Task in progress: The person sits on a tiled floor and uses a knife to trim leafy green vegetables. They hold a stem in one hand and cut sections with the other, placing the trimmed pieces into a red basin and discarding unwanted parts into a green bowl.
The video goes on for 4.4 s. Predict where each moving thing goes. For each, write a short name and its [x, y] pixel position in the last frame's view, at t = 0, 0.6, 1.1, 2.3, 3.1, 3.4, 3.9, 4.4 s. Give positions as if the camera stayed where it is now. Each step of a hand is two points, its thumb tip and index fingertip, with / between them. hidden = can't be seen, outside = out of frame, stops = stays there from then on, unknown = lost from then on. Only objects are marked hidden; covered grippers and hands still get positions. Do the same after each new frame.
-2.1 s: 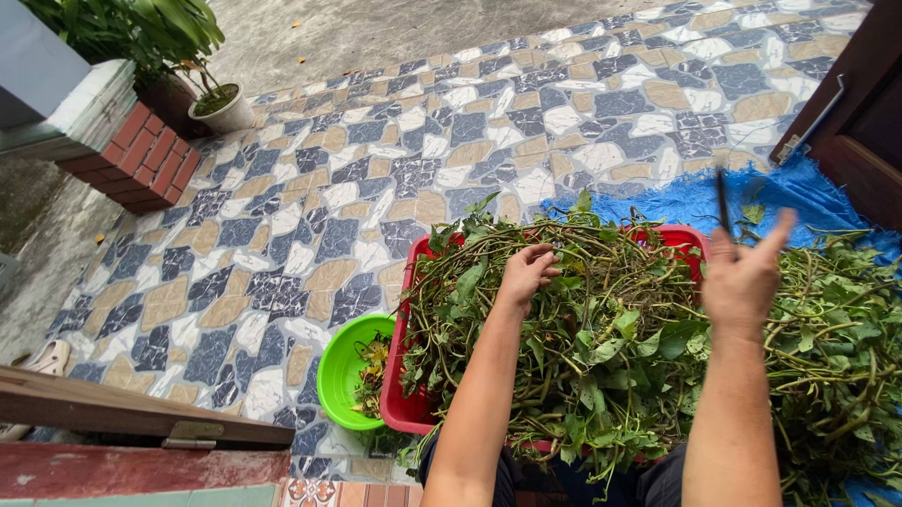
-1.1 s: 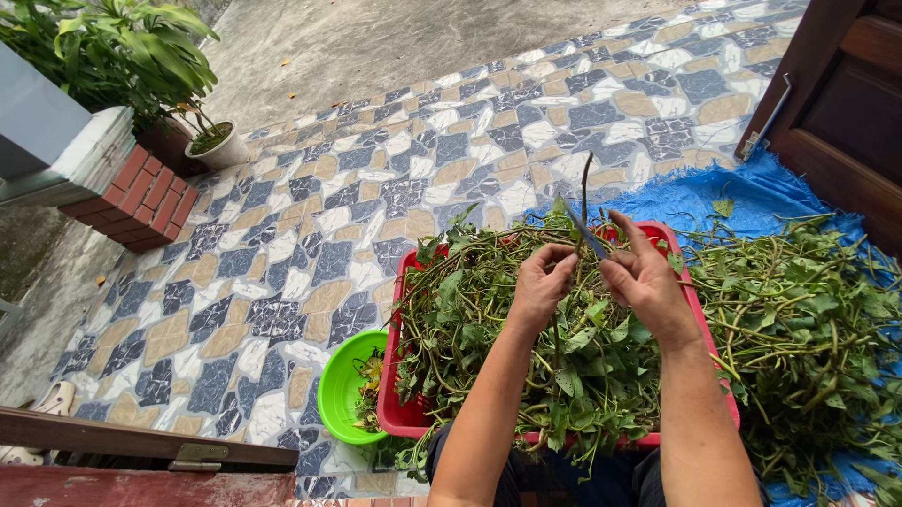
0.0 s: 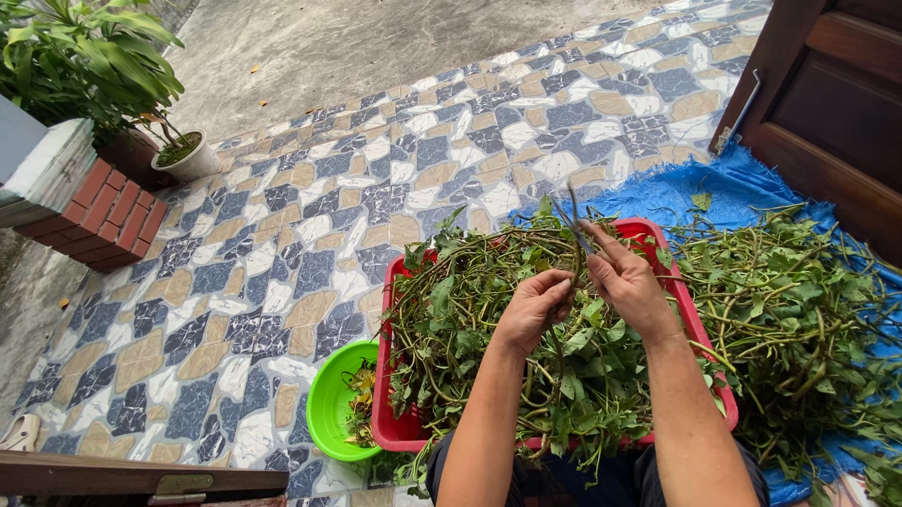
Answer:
black-handled knife: [579, 237] [534, 265] [570, 236] [552, 240] [632, 209] [693, 195] [574, 237] [568, 243]
long leafy vine stem: [576, 261] [554, 245] [569, 254] [567, 224] [602, 253] [544, 252] [563, 255] [559, 258]
left hand: [568, 282]/[577, 281] [540, 268]/[539, 265] [548, 273]/[556, 267] [535, 269]/[537, 266] [566, 295]/[576, 303] [538, 272]/[553, 276] [533, 283]/[539, 273] [538, 276]/[549, 277]
right hand: [587, 258]/[583, 226] [545, 279]/[543, 238] [574, 255]/[570, 231] [559, 260]/[561, 230] [627, 227]/[643, 226] [686, 210]/[758, 195] [581, 255]/[595, 244] [577, 259]/[589, 244]

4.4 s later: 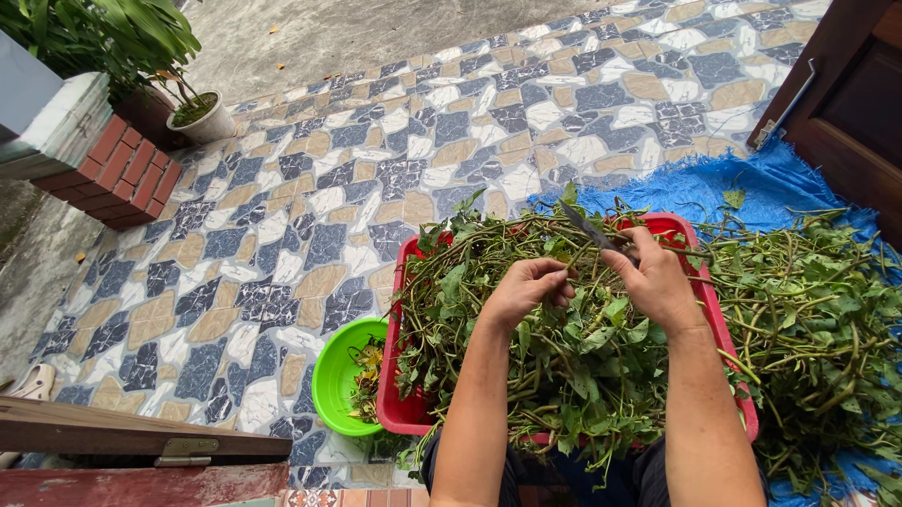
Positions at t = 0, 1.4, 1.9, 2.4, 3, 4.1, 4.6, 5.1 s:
black-handled knife: [598, 237] [636, 291] [596, 297] [609, 227] [618, 228] [579, 247] [597, 231] [618, 235]
thin green vine stem: hidden [535, 268] [548, 249] [567, 240] [581, 246] [558, 257] [570, 259] [569, 261]
left hand: [562, 270]/[573, 271] [510, 243]/[513, 237] [525, 237]/[539, 233] [548, 254]/[552, 244] [550, 261]/[546, 257] [533, 264]/[540, 263] [550, 272]/[558, 274] [557, 260]/[571, 267]
right hand: [606, 255]/[620, 239] [620, 250]/[598, 234] [573, 261]/[553, 253] [608, 249]/[611, 233] [627, 248]/[639, 229] [589, 268]/[592, 241] [605, 252]/[616, 237] [623, 258]/[619, 221]

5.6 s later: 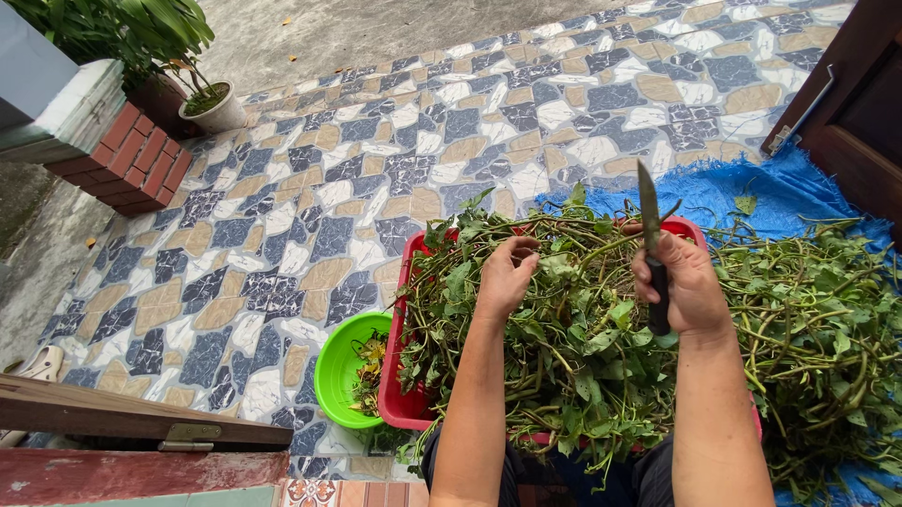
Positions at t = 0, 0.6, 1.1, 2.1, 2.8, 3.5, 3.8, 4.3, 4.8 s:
black-handled knife: [653, 242] [740, 233] [744, 235] hidden [664, 251] [611, 233] [622, 226] [683, 231] [613, 228]
curved green vine stem: [609, 246] [664, 240] [673, 239] [566, 252] [587, 209] [617, 218] [629, 222] [596, 223] [591, 234]
left hand: [535, 257]/[536, 246] [525, 258]/[523, 247] [536, 265]/[528, 239] [558, 266]/[559, 256] [554, 248]/[560, 243] [564, 255]/[566, 243] [569, 262]/[579, 249] [546, 251]/[551, 244] [549, 255]/[553, 246]
right hand: [668, 236]/[632, 235] [782, 228]/[711, 221] [791, 231]/[728, 229] [587, 271]/[576, 239] [668, 233]/[649, 216] [613, 253]/[648, 205] [621, 248]/[648, 211] [686, 222]/[663, 215] [619, 247]/[627, 211]

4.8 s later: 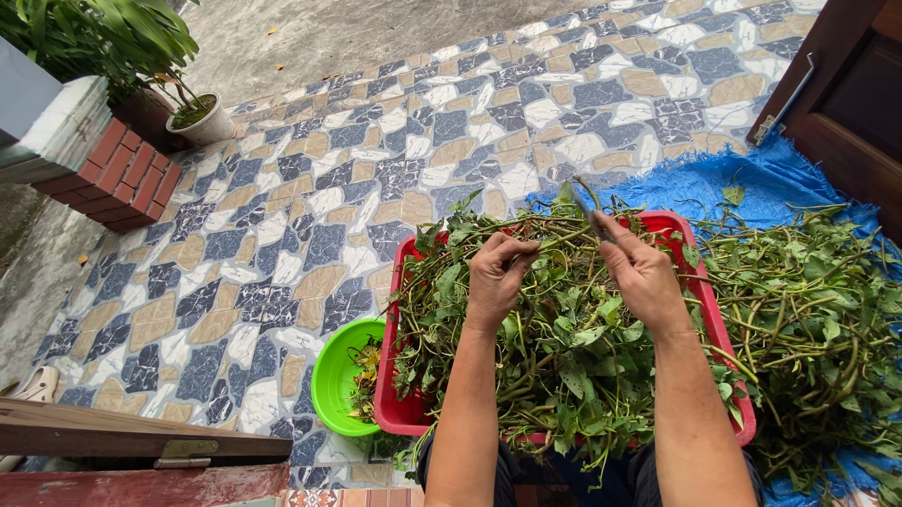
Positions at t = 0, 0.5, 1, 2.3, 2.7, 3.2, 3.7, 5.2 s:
black-handled knife: [596, 225] [566, 247] [804, 177] [587, 244] [563, 278] [632, 215] [575, 258] [561, 255]
curved green vine stem: [575, 232] [559, 266] [570, 277] [568, 271] [552, 279] [603, 260] [575, 273] [556, 260]
left hand: [534, 255]/[538, 245] [546, 259]/[558, 252] [560, 282]/[575, 286] [545, 284]/[556, 281] [536, 279]/[548, 277] [580, 282]/[587, 286] [560, 268]/[570, 268] [549, 262]/[555, 253]
right hand: [603, 244]/[610, 207] [576, 267]/[589, 236] [789, 193]/[831, 181] [597, 264]/[605, 246] [583, 291]/[581, 263] [627, 236]/[651, 224] [601, 273]/[593, 237] [573, 273]/[575, 246]

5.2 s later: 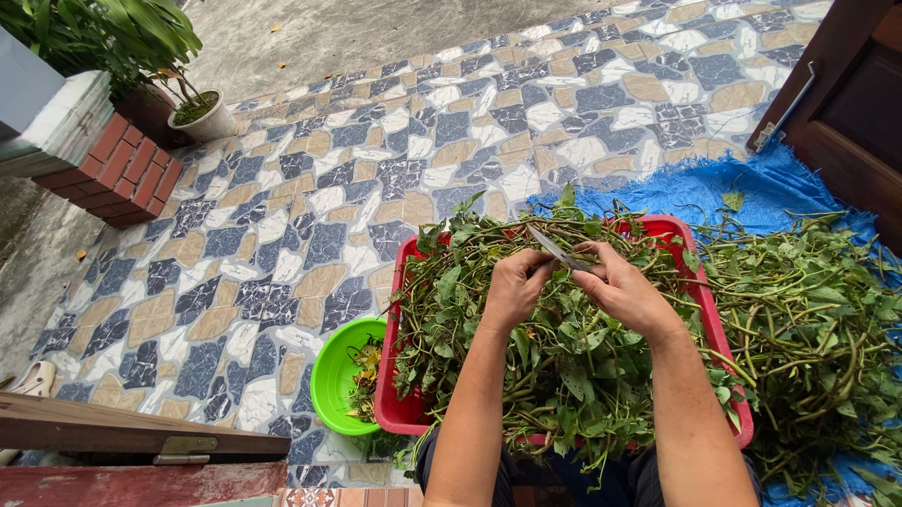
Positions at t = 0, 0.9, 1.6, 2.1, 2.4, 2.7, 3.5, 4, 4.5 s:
black-handled knife: [564, 258] [566, 262] [657, 247] [770, 259] [695, 296] [618, 309] [700, 238] [649, 232] [642, 238]
curved green vine stem: [558, 262] [556, 253] [562, 235] hidden hidden hidden hidden hidden hidden
left hand: [552, 264]/[558, 256] [539, 251]/[545, 249] [557, 256]/[564, 253] [574, 309]/[591, 307] [561, 262]/[560, 259] [563, 273]/[564, 268] [506, 241]/[509, 238] [528, 272]/[524, 263] [499, 308]/[498, 289]
right hand: [576, 275]/[577, 249] [578, 278]/[588, 229] [655, 224]/[636, 224] [780, 227]/[850, 237] [681, 251]/[674, 225] [594, 275]/[580, 247] [726, 223]/[694, 218] [662, 217]/[642, 216] [651, 218]/[637, 216]

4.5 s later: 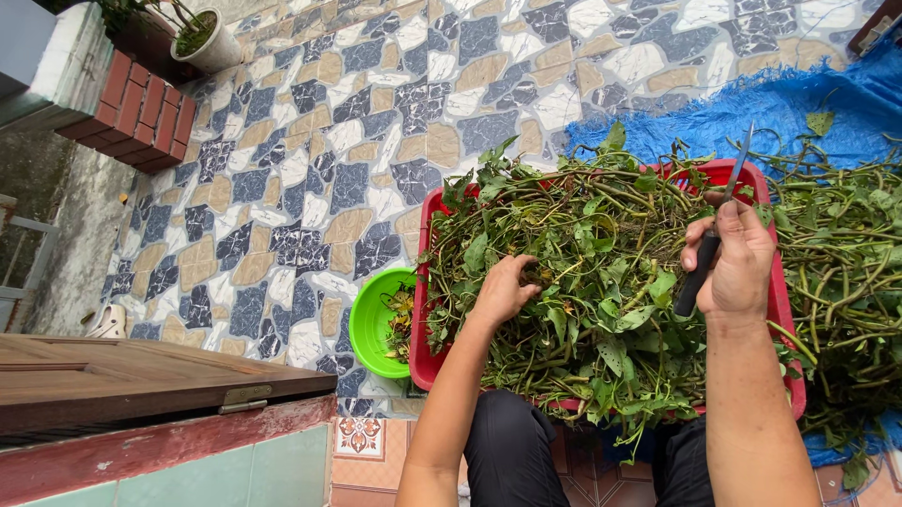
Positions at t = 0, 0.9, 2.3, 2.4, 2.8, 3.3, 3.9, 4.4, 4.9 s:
withered brown leaf: hidden hidden [651, 238] [642, 234] [561, 216] [610, 232] [562, 252] [547, 190] [615, 227]
left hand: [535, 286]/[535, 264] [528, 191]/[524, 202] [644, 241]/[644, 240] [628, 237]/[632, 234] [560, 222]/[563, 219] [588, 249]/[590, 247] [558, 260]/[556, 255] [532, 198]/[540, 192] [603, 244]/[608, 223]
right hand: [731, 204]/[712, 197] [723, 203]/[707, 196] [724, 200]/[712, 192] [725, 199]/[713, 192] [716, 202]/[705, 195] [715, 201]/[706, 192] [709, 201]/[699, 194] [712, 200]/[703, 192] [727, 197]/[718, 190]

